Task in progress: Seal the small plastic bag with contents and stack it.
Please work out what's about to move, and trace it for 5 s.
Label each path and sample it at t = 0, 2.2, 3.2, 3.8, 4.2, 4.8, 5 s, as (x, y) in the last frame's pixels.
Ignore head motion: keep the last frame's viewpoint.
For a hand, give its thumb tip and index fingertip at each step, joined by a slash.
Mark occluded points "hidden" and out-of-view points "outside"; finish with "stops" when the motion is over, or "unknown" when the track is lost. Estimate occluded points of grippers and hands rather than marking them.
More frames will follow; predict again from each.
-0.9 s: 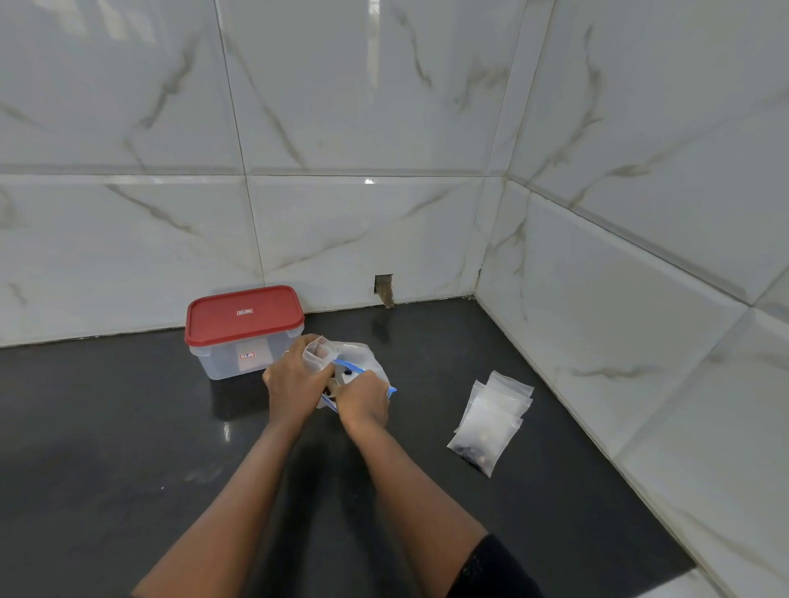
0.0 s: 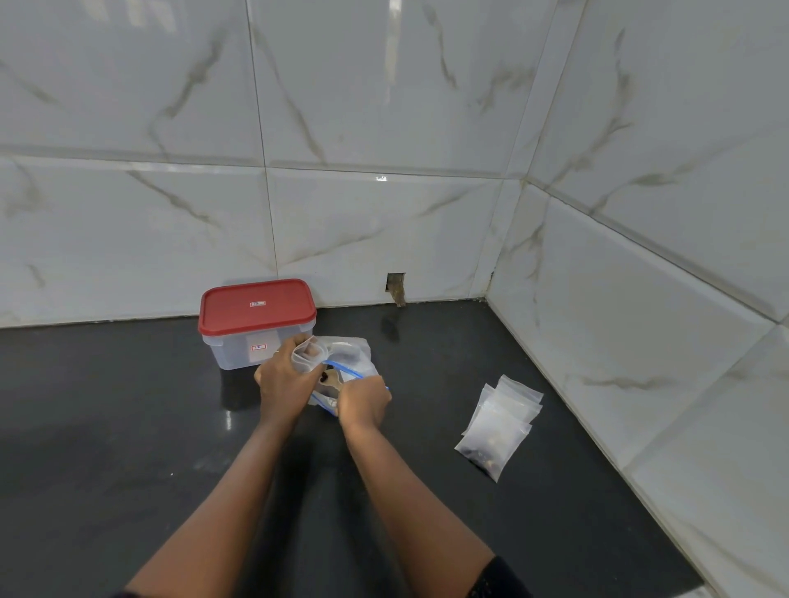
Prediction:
small clear plastic zip bag: (309, 355) (288, 353) (306, 352) (322, 344) (330, 340) (323, 347) (317, 348)
large clear bag with blue zipper: (348, 363) (333, 352) (347, 351) (361, 355) (370, 352) (361, 352) (354, 347)
small wooden spoon: (329, 381) (313, 376) (333, 373) (363, 370) (372, 368) (349, 369) (344, 365)
left hand: (322, 363)/(310, 339) (305, 362)/(295, 339) (325, 360)/(313, 338) (342, 350)/(326, 327) (349, 346)/(337, 325) (342, 356)/(327, 329) (338, 356)/(322, 331)
right hand: (361, 385)/(361, 382) (340, 368)/(343, 367) (356, 383)/(350, 377) (393, 381)/(387, 378) (404, 374)/(396, 370) (378, 372)/(362, 362) (364, 368)/(351, 353)

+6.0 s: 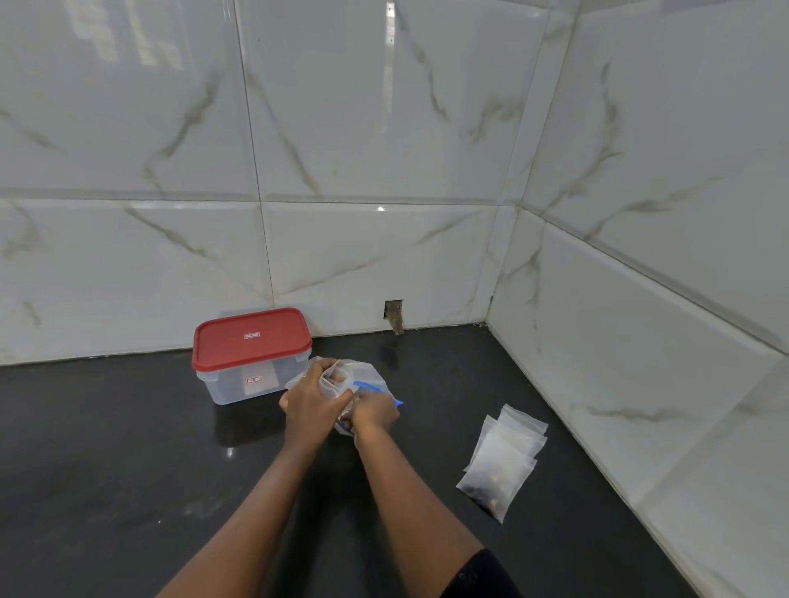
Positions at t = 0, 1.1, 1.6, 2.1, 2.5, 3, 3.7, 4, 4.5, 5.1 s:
small clear plastic zip bag: (335, 381) (318, 365) (321, 371) (319, 372) (309, 361) (318, 364) (338, 357) (342, 367) (325, 365) (297, 394)
large clear bag with blue zipper: (361, 381) (360, 387) (355, 390) (355, 390) (350, 376) (358, 360) (372, 325) (373, 334) (364, 387) (344, 396)
small wooden spoon: hidden (384, 362) (344, 362) (337, 356) (369, 380) hidden hidden hidden hidden (344, 417)
left hand: (351, 389)/(338, 363) (339, 374)/(324, 353) (341, 380)/(326, 353) (339, 377)/(322, 352) (330, 369)/(314, 348) (338, 373)/(323, 347) (360, 358)/(344, 330) (361, 363)/(343, 340) (344, 372)/(328, 347) (318, 401)/(303, 376)
right hand: (365, 400)/(352, 393) (428, 366)/(416, 368) (378, 352)/(363, 346) (384, 360)/(361, 349) (402, 367)/(388, 364) (381, 372)/(376, 361) (385, 357)/(384, 352) (385, 372)/(381, 367) (379, 411)/(357, 413) (355, 427)/(352, 423)

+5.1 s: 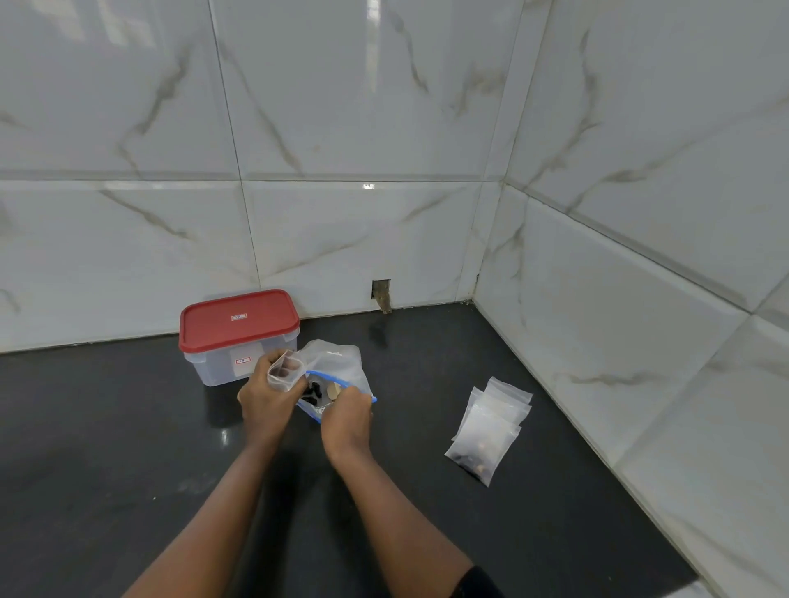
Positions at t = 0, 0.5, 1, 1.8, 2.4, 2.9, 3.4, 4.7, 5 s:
small clear plastic zip bag: (286, 371) (293, 364) (293, 360) (284, 364) (302, 356) (308, 359) (298, 355) (305, 348) (307, 350)
large clear bag with blue zipper: (333, 371) (332, 370) (335, 370) (328, 372) (343, 363) (344, 360) (341, 361) (343, 356) (345, 356)
small wooden spoon: (333, 392) (316, 395) (323, 390) (313, 396) (339, 379) (360, 371) (333, 378) (343, 381) (347, 373)
left hand: (307, 377)/(291, 353) (314, 369)/(292, 343) (314, 366)/(293, 339) (306, 371)/(284, 347) (325, 363)/(300, 337) (309, 372)/(306, 340) (309, 361)/(303, 339) (310, 353)/(301, 331) (312, 351)/(304, 332)
right hand: (344, 401)/(341, 397) (324, 398)/(323, 400) (345, 394)/(344, 394) (335, 400)/(328, 393) (359, 385)/(360, 383) (368, 377)/(367, 368) (347, 381)/(344, 383) (365, 367)/(365, 364) (365, 369)/(372, 366)

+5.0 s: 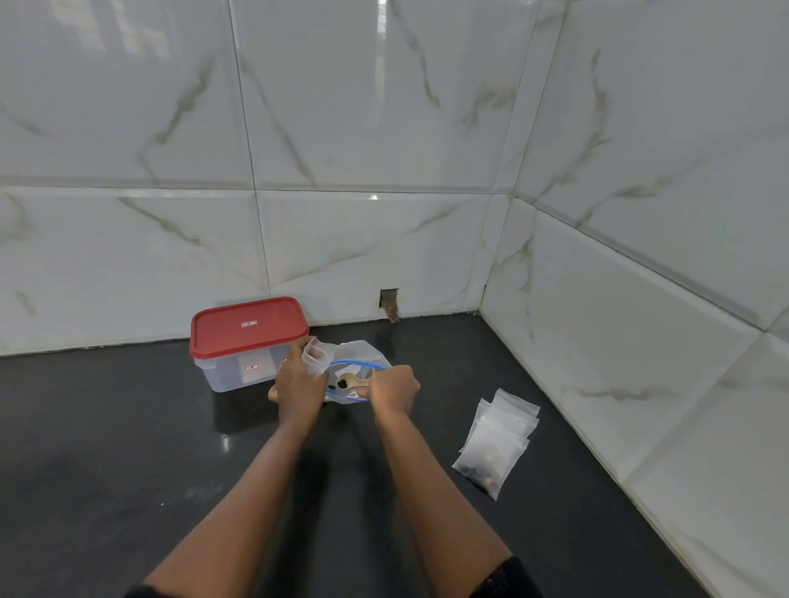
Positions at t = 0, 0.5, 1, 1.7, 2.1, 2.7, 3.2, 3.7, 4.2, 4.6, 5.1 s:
small clear plastic zip bag: (316, 358) (317, 360) (317, 369) (307, 364) (305, 360) (292, 376) (292, 374) (290, 378) (287, 378) (281, 377) (283, 373)
large clear bag with blue zipper: (354, 365) (356, 365) (359, 382) (346, 379) (347, 372) (340, 367) (338, 370) (333, 371) stops
small wooden spoon: (355, 382) (370, 377) (341, 351) (328, 350) (338, 337) (347, 387) (338, 396) (330, 401) (329, 403) (321, 396) (322, 392)
left hand: (321, 359)/(313, 340) (334, 369)/(312, 345) (336, 384)/(313, 349) (327, 375)/(303, 346) (323, 370)/(301, 349) (315, 383)/(293, 361) (313, 380)/(293, 358) (311, 386)/(290, 361) (309, 385)/(289, 360) (303, 384)/(283, 362) (305, 379)/(285, 357)
right hand: (373, 379)/(380, 375) (403, 372)/(398, 372) (386, 346)/(366, 344) (365, 348)/(341, 337) (377, 339)/(361, 328) (369, 394)/(356, 393) (358, 393)/(350, 395) (363, 397)/(355, 389) (360, 398)/(352, 393) (348, 395)/(338, 392) (352, 395)/(340, 392)

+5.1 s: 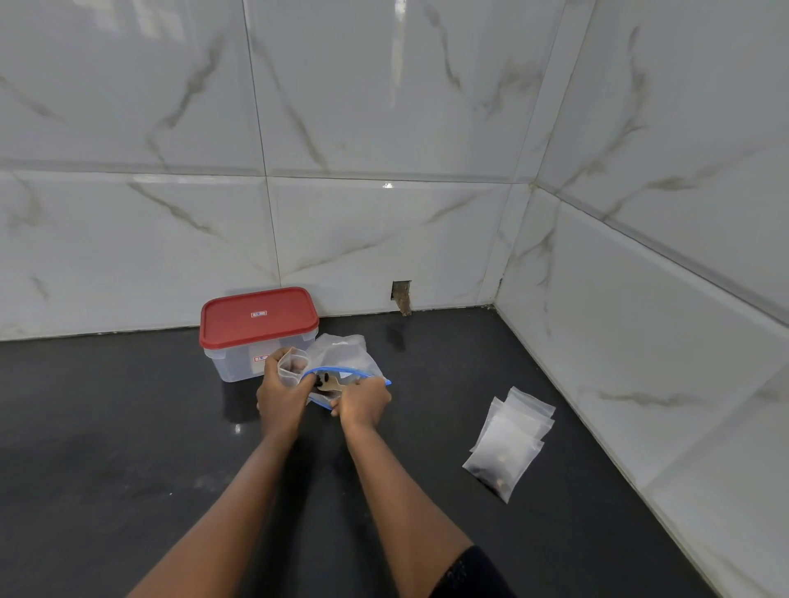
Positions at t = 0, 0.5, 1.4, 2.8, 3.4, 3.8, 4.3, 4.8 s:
small clear plastic zip bag: (292, 366) (288, 366) (287, 366) (294, 367) (293, 362) (279, 365) (303, 373) (318, 376)
large clear bag with blue zipper: (340, 361) (337, 360) (336, 361) (343, 364) (347, 367) (339, 366) (349, 371) (353, 385)
small wooden spoon: (332, 386) (325, 386) (324, 382) (331, 380) (355, 381) (360, 386) (375, 388) (345, 361)
left hand: (314, 373)/(294, 350) (311, 373)/(291, 350) (309, 372)/(287, 350) (316, 373)/(295, 349) (317, 369)/(293, 346) (304, 371)/(280, 348) (329, 384)/(305, 353) (338, 388)/(318, 353)
right hand: (362, 390)/(350, 387) (353, 387)/(342, 385) (348, 384)/(341, 377) (362, 390)/(349, 379) (385, 387)/(378, 380) (400, 385)/(387, 386) (421, 384)/(405, 390) (384, 348)/(367, 339)

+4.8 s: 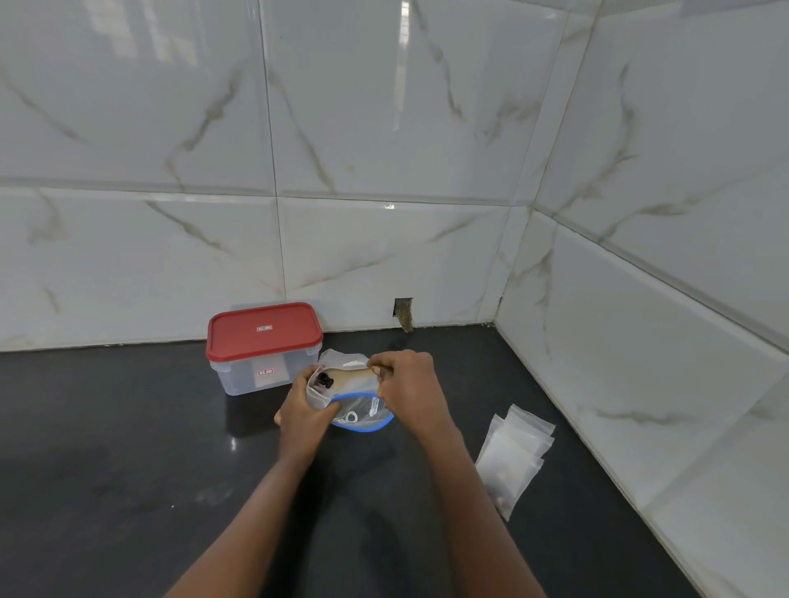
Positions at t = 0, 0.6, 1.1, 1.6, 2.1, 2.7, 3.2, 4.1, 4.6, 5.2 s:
small clear plastic zip bag: (322, 390) (320, 386) (315, 384) (354, 412) (397, 439) (419, 430) (414, 429) (412, 432) (421, 443) (461, 473)
small wooden spoon: (349, 375) (425, 360) (425, 408) (424, 397) stops
left hand: (341, 402)/(323, 367) (344, 403)/(323, 366) (343, 388)/(316, 355) (387, 404)/(352, 364) (381, 413)/(389, 404) (397, 389)/(397, 392) (391, 398)/(397, 400) (407, 407)/(409, 407) (416, 414)/(418, 412) (451, 430)/(453, 429)
right hand: (388, 362)/(371, 354) (436, 380)/(436, 368) (408, 464)/(419, 429) (388, 418)/(380, 407) (416, 422)/(403, 421) (427, 424)/(433, 415) (435, 404)/(436, 401) (422, 407)/(419, 406) (427, 418)/(428, 416) (491, 463)/(490, 464)

